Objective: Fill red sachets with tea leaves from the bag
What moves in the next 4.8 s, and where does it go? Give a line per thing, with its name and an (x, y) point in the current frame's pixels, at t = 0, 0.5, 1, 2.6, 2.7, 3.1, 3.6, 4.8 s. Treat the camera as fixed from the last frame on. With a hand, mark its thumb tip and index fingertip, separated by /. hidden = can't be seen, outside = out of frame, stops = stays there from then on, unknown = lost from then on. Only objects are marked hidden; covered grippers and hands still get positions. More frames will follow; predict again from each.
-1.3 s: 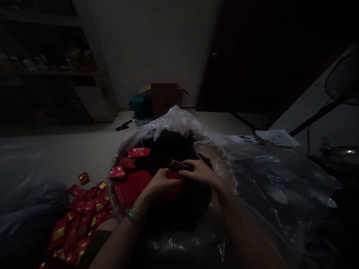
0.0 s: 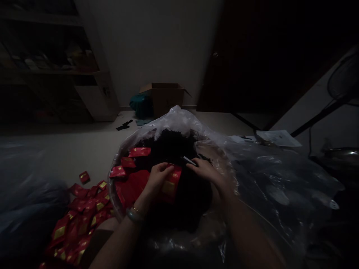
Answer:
red sachet with gold label: (171, 183) (174, 183) (181, 187) (163, 155) (132, 149) hidden hidden hidden
red sachet with gold label: hidden hidden hidden (158, 190) (158, 190) (158, 190) (154, 189) (167, 183)
handheld heat sealer with white cord: (190, 161) hidden hidden (190, 170) stops
left hand: (176, 167)/(174, 168) (172, 164)/(172, 169) (176, 166)/(174, 173) (161, 157)/(162, 153) (142, 155)/(148, 145) (157, 176)/(152, 167) (147, 171)/(151, 162) (167, 172)/(168, 166)
right hand: (186, 164)/(188, 164) (177, 163)/(175, 165) (175, 162)/(180, 172) (182, 156)/(183, 149) (184, 153)/(183, 150) (168, 193)/(166, 186) (164, 198)/(161, 187) (171, 169)/(165, 161)

